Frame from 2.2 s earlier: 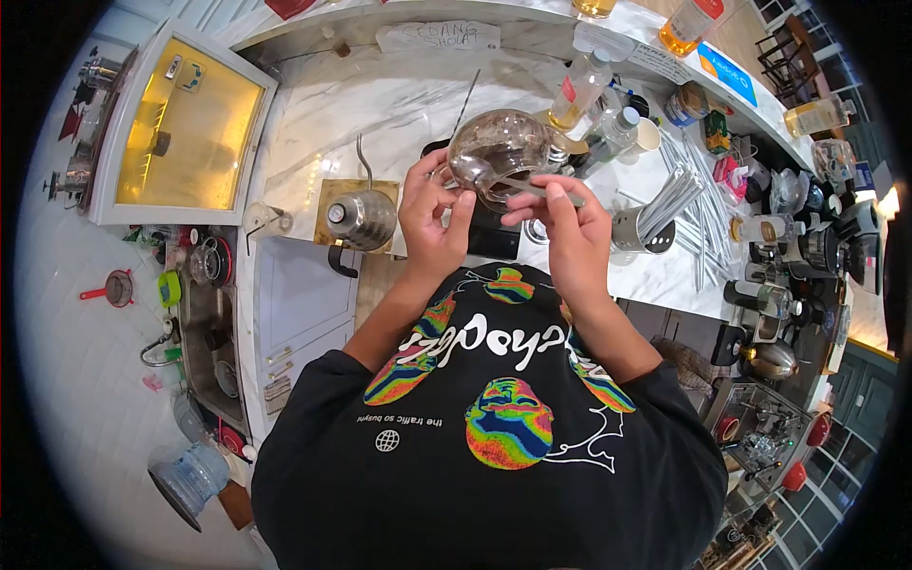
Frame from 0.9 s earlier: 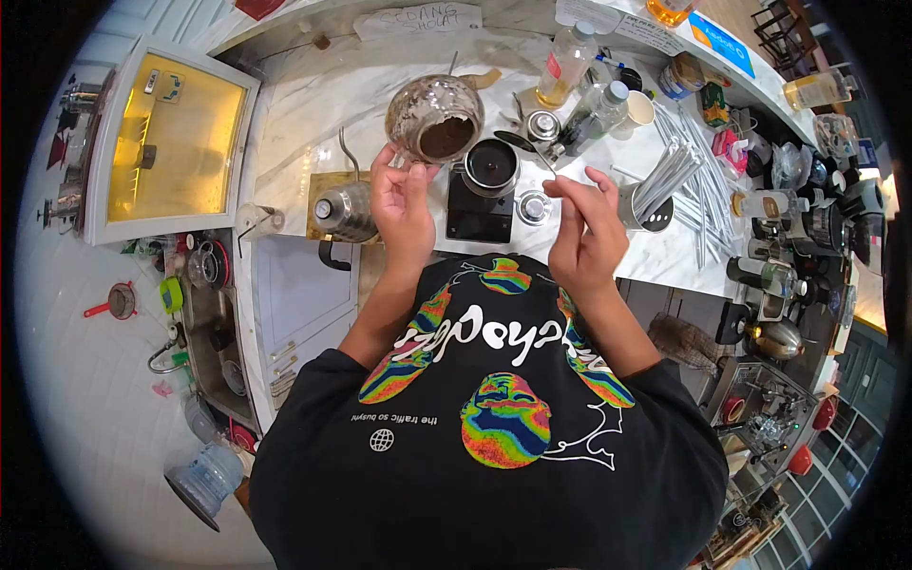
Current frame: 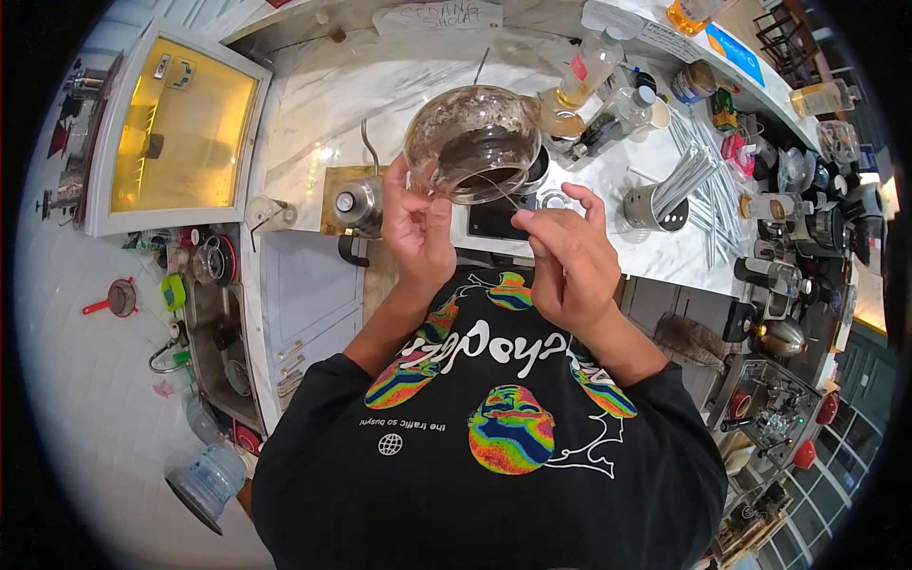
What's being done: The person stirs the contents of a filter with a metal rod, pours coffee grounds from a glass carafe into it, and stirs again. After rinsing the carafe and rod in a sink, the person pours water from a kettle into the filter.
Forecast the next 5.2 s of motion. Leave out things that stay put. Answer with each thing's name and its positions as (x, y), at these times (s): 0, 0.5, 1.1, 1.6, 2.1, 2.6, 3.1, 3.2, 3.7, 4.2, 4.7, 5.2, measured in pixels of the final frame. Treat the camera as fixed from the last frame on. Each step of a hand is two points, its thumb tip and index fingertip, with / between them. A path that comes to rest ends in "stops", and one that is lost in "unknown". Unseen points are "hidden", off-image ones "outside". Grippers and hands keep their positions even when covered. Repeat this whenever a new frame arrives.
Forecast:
glass carafe of coffee grounds: (473, 142) (451, 133) (486, 131) (484, 116) (454, 107) (474, 120) (484, 130) (478, 129) (481, 129) (499, 122) (473, 106) (474, 115)
short metal spoon: (503, 194) (475, 186) (507, 170) (555, 169) (552, 158) (518, 167) (493, 180) (488, 179) (491, 179) (531, 163) (575, 172) (492, 135)
left hand: (440, 195)/(435, 201) (407, 185)/(403, 188) (454, 166)/(444, 178) (454, 145)/(450, 158) (424, 139)/(424, 154) (433, 153)/(430, 168) (438, 166)/(428, 175) (436, 164)/(426, 174) (436, 163)/(427, 170) (463, 150)/(457, 161) (441, 134)/(442, 149) (432, 138)/(434, 152)
right hand: (526, 232)/(520, 214) (496, 222)/(484, 202) (532, 171)/(513, 164) (585, 182)/(568, 167) (571, 180)/(565, 166) (551, 211)/(543, 191) (502, 217)/(499, 195) (498, 215)/(494, 192) (504, 211)/(501, 189) (560, 175)/(546, 162) (598, 190)/(589, 175) (507, 157)/(508, 137)

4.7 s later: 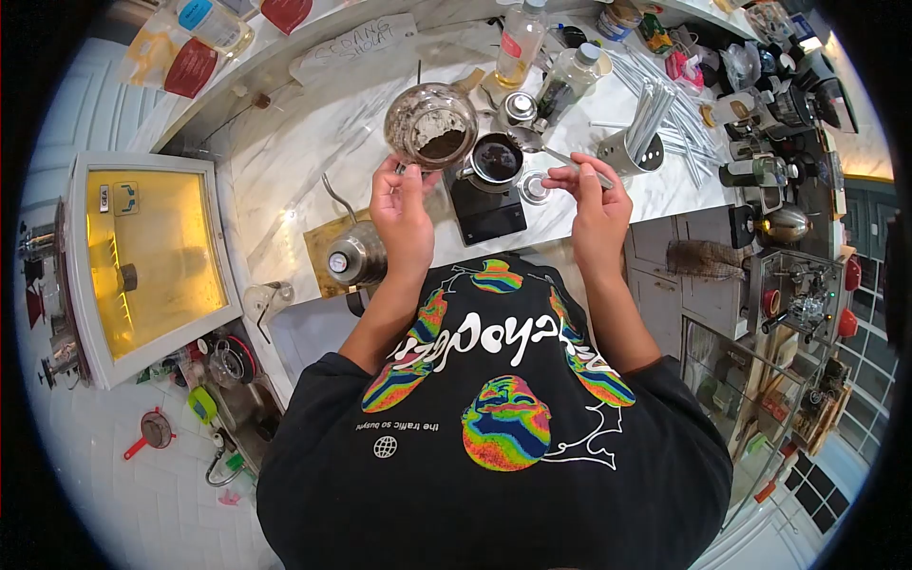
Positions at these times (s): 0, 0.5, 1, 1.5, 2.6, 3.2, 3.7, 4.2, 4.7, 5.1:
glass carafe of coffee grounds: (430, 125) (436, 134) (352, 122) (369, 129) stops
short metal spoon: (551, 152) (462, 152) (355, 135) (362, 107) stops
long metal stirring rod: (419, 73) (419, 73) (419, 73) (419, 73) (416, 116) (511, 136) (660, 162) (607, 167) (563, 189) (552, 190)
left hand: (410, 164)/(416, 178) (402, 171)/(410, 184) (340, 148)/(349, 160) (358, 138)/(360, 147) (423, 223)/(378, 216) (445, 254)/(415, 251) (461, 206)/(435, 190) (462, 169)/(458, 165) (468, 167)/(466, 171) (470, 165)/(467, 174)
right hand: (581, 163)/(566, 152) (489, 167)/(483, 147) (557, 182)/(565, 153) (568, 190)/(580, 160) (394, 80)/(418, 68) (500, 86)/(489, 98) (640, 157)/(626, 155) (605, 198)/(600, 184) (578, 225)/(576, 209) (581, 233)/(578, 217)

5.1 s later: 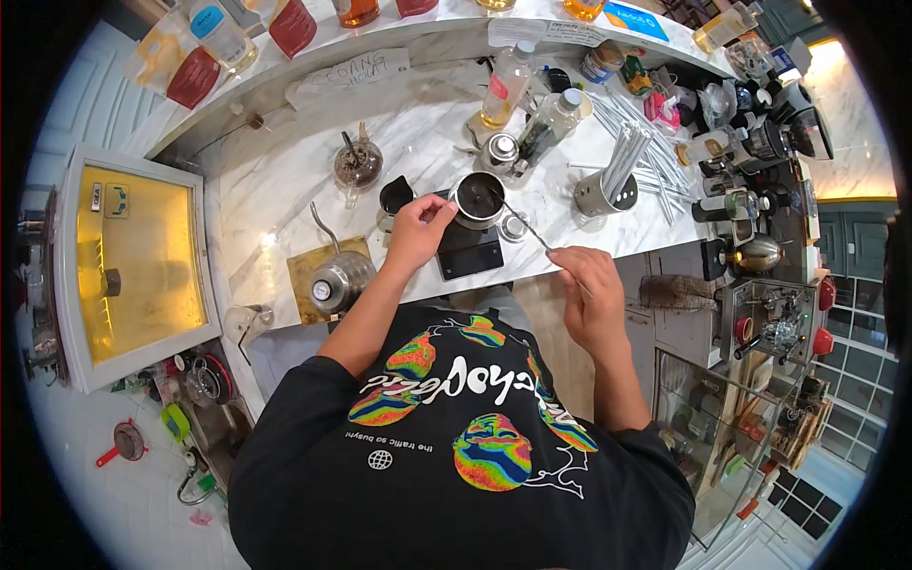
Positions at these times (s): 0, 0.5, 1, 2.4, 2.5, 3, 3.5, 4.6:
long metal stirring rod: (533, 232) (530, 239) (537, 224) (539, 186) (535, 194) (530, 186) (539, 187) (532, 184)
left hand: (454, 203)/(450, 211) (454, 199)/(450, 209) (455, 199)/(452, 206) (446, 201)/(438, 197) (446, 201)/(437, 197) (446, 205)/(441, 200) (471, 218)/(422, 196) (499, 217)/(440, 186)
right hand: (557, 270)/(555, 256) (564, 266)/(552, 254) (572, 250)/(562, 239) (593, 187)/(583, 181) (593, 192)/(585, 187) (587, 187)/(577, 179) (594, 185)/(588, 179) (589, 189)/(584, 182)

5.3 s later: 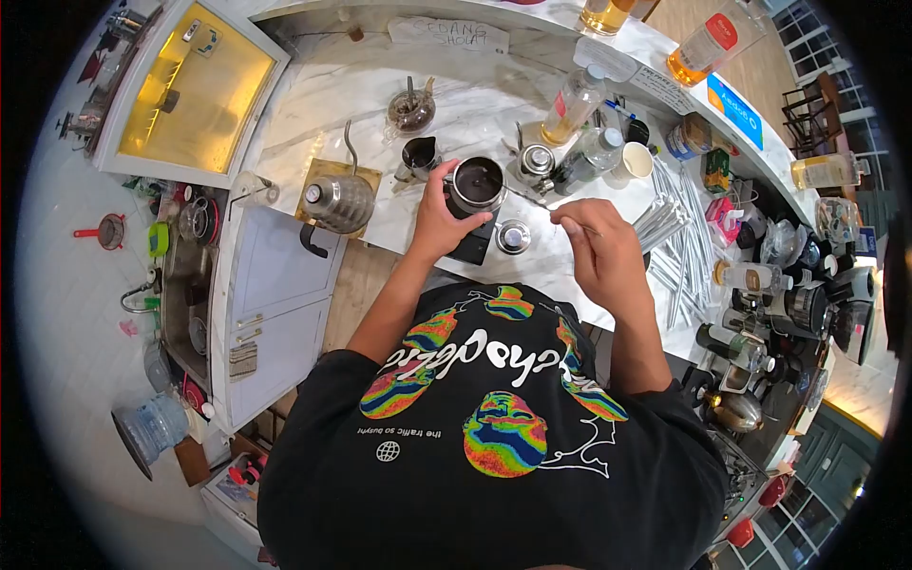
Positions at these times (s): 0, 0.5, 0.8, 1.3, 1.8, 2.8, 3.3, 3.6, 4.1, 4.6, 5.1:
long metal stirring rod: (539, 205) (528, 195) (527, 187) (538, 215) (533, 231) (496, 218) (499, 210) (491, 207) (496, 218) (507, 209) (532, 198)
left hand: (489, 212)/(453, 159) (485, 213)/(458, 157) (478, 212)/(465, 151) (475, 210)/(472, 150) (475, 210)/(471, 149) (469, 211)/(474, 150) (467, 213)/(475, 150) (466, 214)/(475, 152) (468, 215)/(468, 155) (477, 219)/(465, 157) (484, 218)/(460, 160)
right hand: (560, 221)/(557, 213) (537, 203)/(534, 199) (557, 193)/(542, 196) (585, 235)/(562, 229) (575, 259)/(556, 246) (517, 233)/(508, 229) (508, 229)/(504, 224) (502, 225)/(499, 220) (509, 232)/(509, 226) (516, 218)/(513, 212) (549, 208)/(544, 202)

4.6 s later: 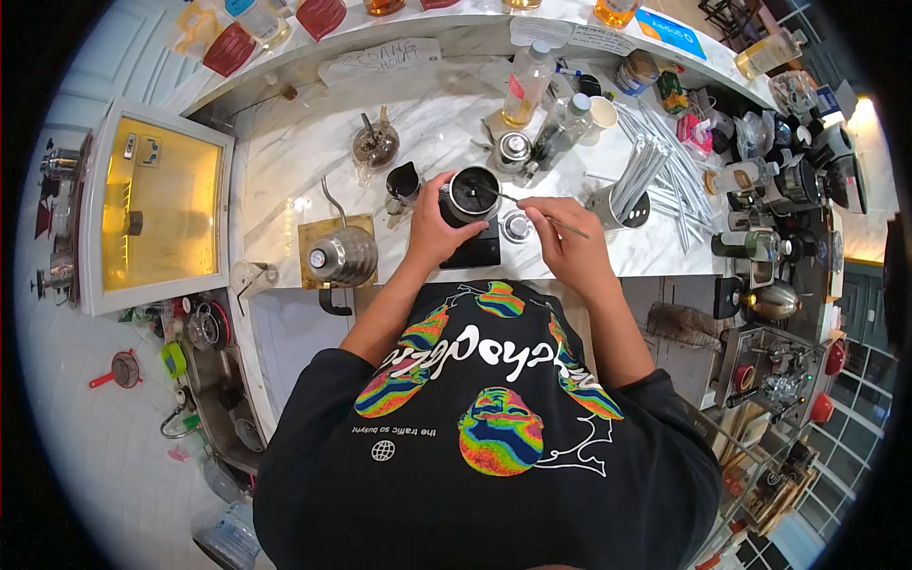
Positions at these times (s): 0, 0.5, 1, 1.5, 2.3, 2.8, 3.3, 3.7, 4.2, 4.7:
long metal stirring rod: (519, 204) (537, 185) (538, 183) (545, 176) (543, 181) (534, 190) (539, 177) (537, 178) (536, 190) (534, 174)
right hand: (531, 209)/(525, 204) (555, 189)/(548, 185) (548, 186)/(545, 181) (555, 176)/(551, 176) (552, 180)/(549, 177) (544, 189)/(543, 189) (550, 178)/(550, 179) (546, 175)/(544, 177) (542, 184)/(541, 183) (539, 177)/(539, 177)

